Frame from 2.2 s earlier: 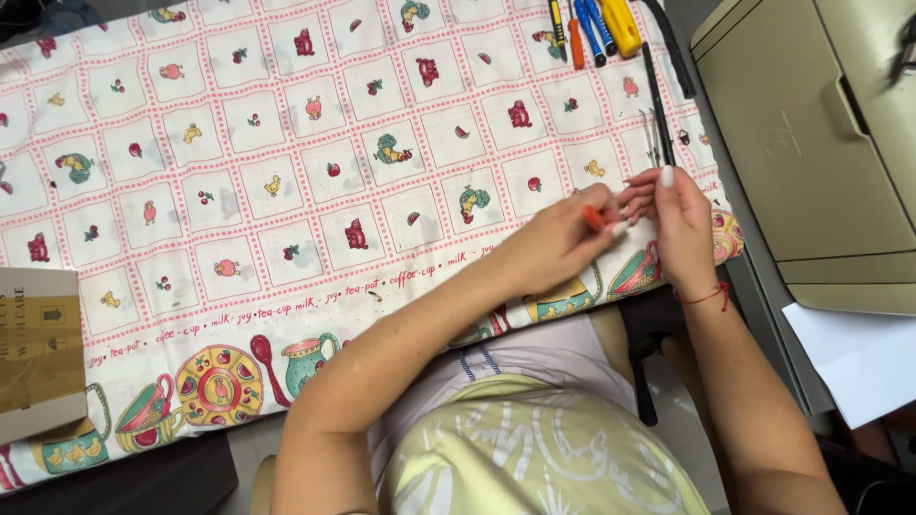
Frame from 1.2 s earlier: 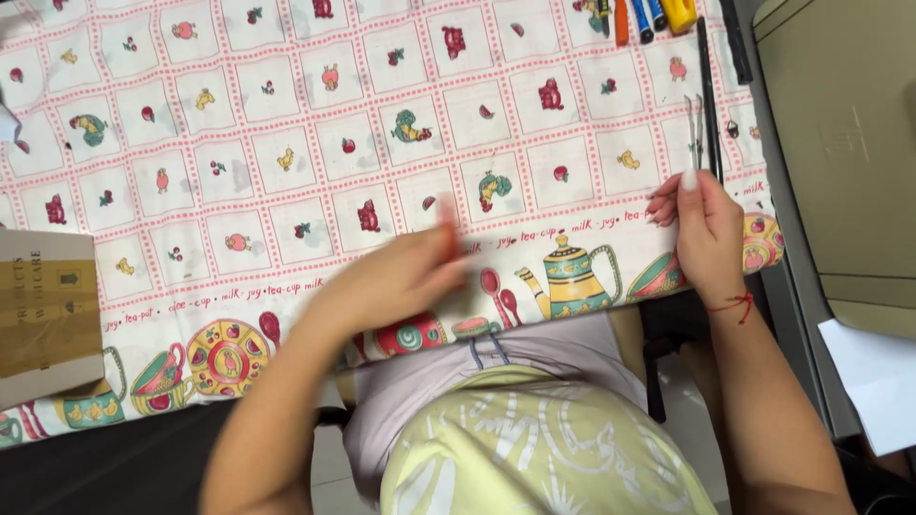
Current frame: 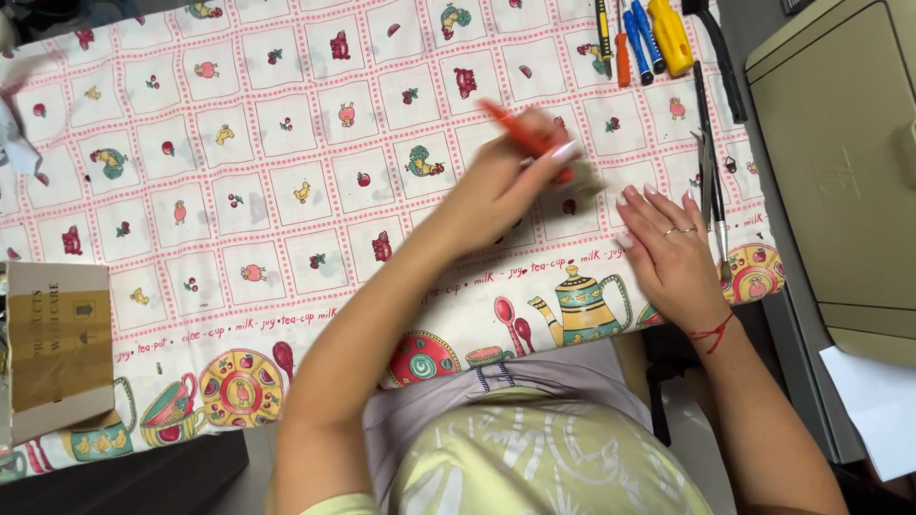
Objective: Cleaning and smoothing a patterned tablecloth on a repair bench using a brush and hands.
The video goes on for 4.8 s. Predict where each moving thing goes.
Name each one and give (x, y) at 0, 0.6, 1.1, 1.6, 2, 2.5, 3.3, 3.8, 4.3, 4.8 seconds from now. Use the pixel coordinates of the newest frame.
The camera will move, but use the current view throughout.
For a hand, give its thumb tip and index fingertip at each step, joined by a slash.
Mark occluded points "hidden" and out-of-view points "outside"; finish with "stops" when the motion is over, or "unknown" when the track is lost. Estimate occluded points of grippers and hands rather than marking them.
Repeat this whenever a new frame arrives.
orange-handled paintbrush: (544, 149) (439, 157) (534, 42) (511, 80) (399, 154) (286, 247) (187, 333) (148, 351) (135, 340) (108, 359)
left hand: (566, 151)/(569, 149) (464, 166)/(459, 167) (547, 33)/(545, 49) (517, 104)/(503, 87) (409, 138)/(410, 153) (300, 228)/(320, 235) (220, 304)/(236, 302) (181, 322)/(195, 321) (152, 318)/(182, 316) (129, 334)/(155, 325)
right hand: (620, 238)/(616, 207) (621, 237)/(616, 209) (625, 161)/(609, 128) (645, 67)/(609, 58) (528, 170)/(514, 141) (485, 194)/(473, 143) (502, 126)/(479, 92) (433, 195)/(408, 143) (373, 212)/(357, 151) (380, 167)/(339, 118)

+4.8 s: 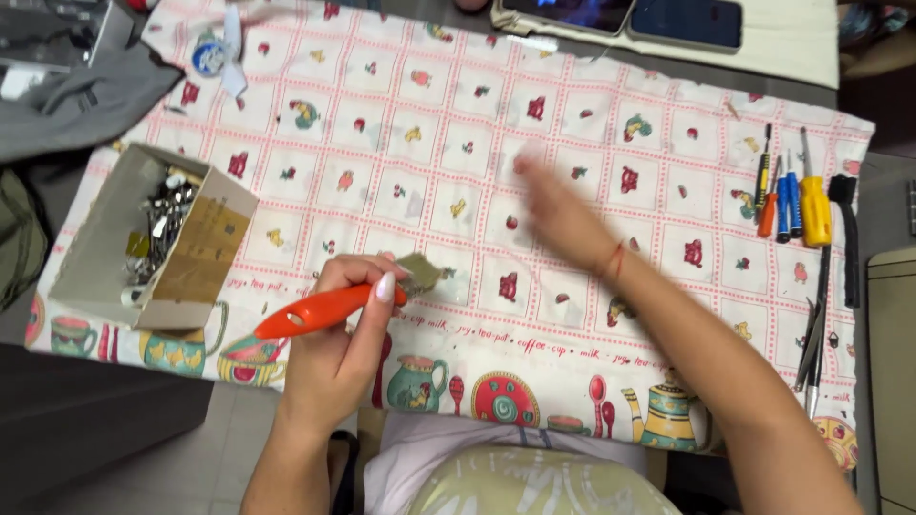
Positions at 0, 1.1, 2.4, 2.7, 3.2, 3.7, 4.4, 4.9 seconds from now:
orange-handled paintbrush: (352, 299) (664, 285) (523, 307) (219, 388) (662, 274) (270, 343) (464, 225) (267, 328)
left hand: (383, 285)/(394, 285) (692, 296)/(689, 275) (533, 330)/(543, 291) (236, 406)/(218, 399) (672, 285)/(673, 254) (289, 371)/(257, 338) (475, 230)/(472, 215) (280, 324)/(270, 307)
right hand: (534, 215)/(521, 162) (662, 183)/(672, 158) (667, 185)/(671, 161) (666, 184)/(672, 159) (670, 184)/(675, 160) (668, 187)/(672, 164) (671, 184)/(674, 161) (679, 181)/(678, 158)

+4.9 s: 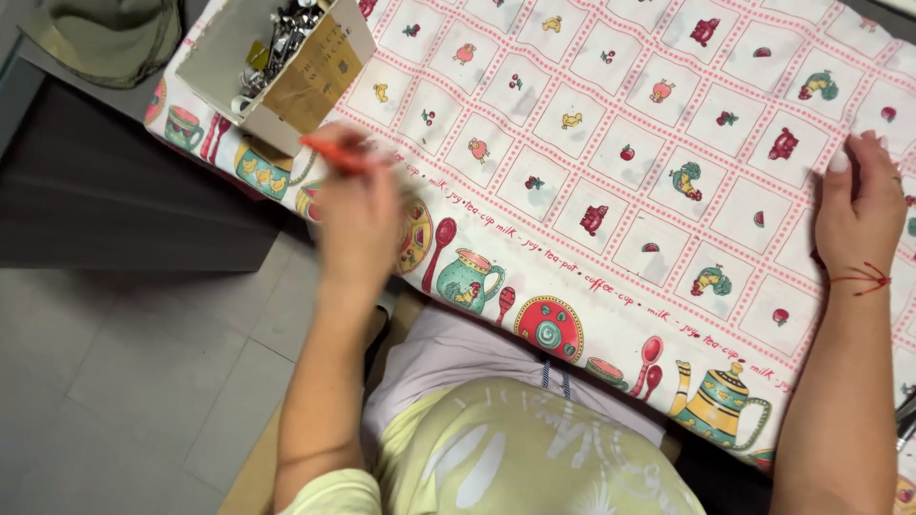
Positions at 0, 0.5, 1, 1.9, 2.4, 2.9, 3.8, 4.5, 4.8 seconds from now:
orange-handled paintbrush: (358, 164) (362, 159) (395, 184) (490, 254) (396, 223) outside (443, 11) stops
left hand: (373, 158)/(368, 140) (378, 153)/(374, 158) (419, 168)/(416, 161) (506, 251)/(512, 230) (398, 214)/(402, 190) outside (793, 317)/(808, 256) (716, 307)/(731, 228) (661, 279)/(677, 235)

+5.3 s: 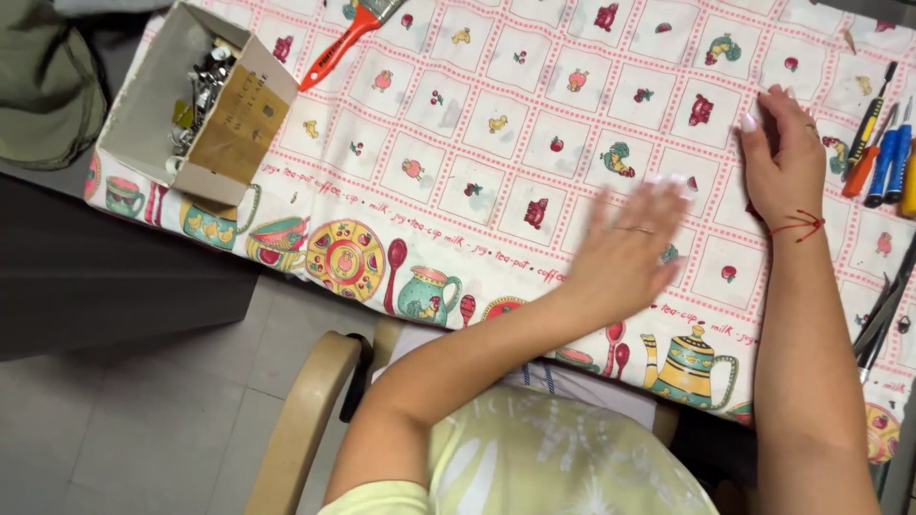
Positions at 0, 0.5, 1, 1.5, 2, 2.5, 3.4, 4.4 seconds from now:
left hand: (683, 262)/(687, 196) (328, 185)/(263, 176) (672, 196)/(674, 142) (348, 229)/(293, 210) (637, 330)/(652, 279) (398, 280)/(371, 236) (531, 313)/(532, 272) (611, 272)/(600, 211)
right hand: (749, 122)/(761, 94) (748, 120)/(759, 94) (747, 125)/(758, 97) (752, 123)/(773, 93) (747, 124)/(765, 93) (752, 122)/(769, 96) (755, 119)/(768, 95) (599, 104)/(627, 47)

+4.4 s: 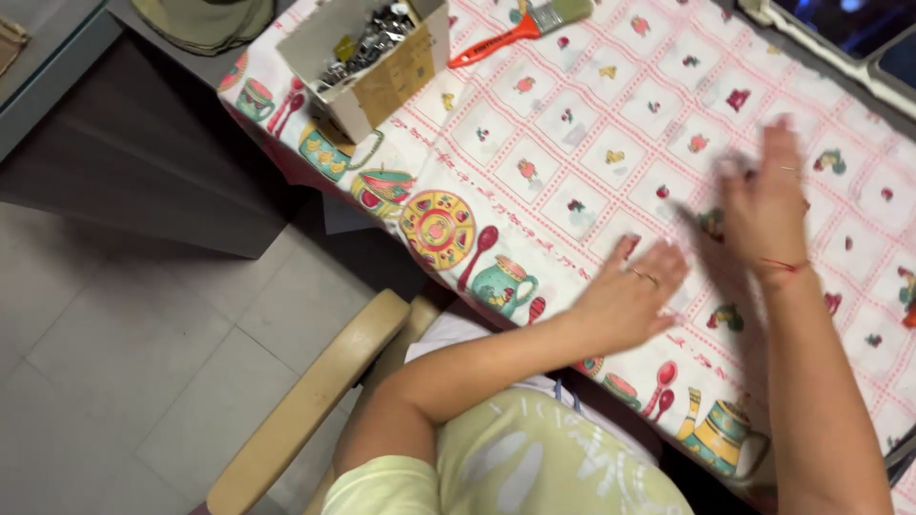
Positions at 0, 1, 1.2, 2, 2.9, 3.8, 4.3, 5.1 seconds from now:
left hand: (682, 319)/(688, 261) (689, 319)/(694, 260) (683, 316)/(693, 256) (687, 319)/(696, 264) (670, 284)/(688, 237) (658, 260)/(671, 213) stops
right hand: (727, 165)/(770, 123) (367, 210)/(393, 135) (323, 338)/(297, 293) (381, 229)/(407, 159) (681, 348)/(743, 330) (876, 470)/outside outside outside

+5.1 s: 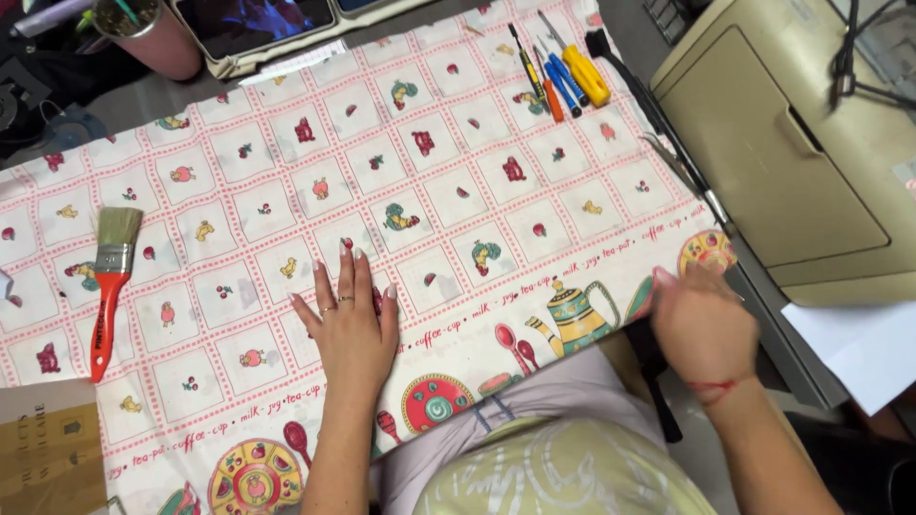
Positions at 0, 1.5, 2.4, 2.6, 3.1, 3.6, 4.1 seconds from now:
left hand: (391, 292)/(361, 255) (389, 289)/(357, 255) (385, 292)/(353, 253) (385, 292)/(354, 254) (315, 431)/(265, 406) (297, 494)/outside (302, 478)/outside
right hand: (661, 277)/(679, 301) (431, 233)/(439, 172) (594, 281)/(642, 242) (617, 397)/(666, 416) (344, 171)/(377, 111) (294, 207)/(278, 165) outside

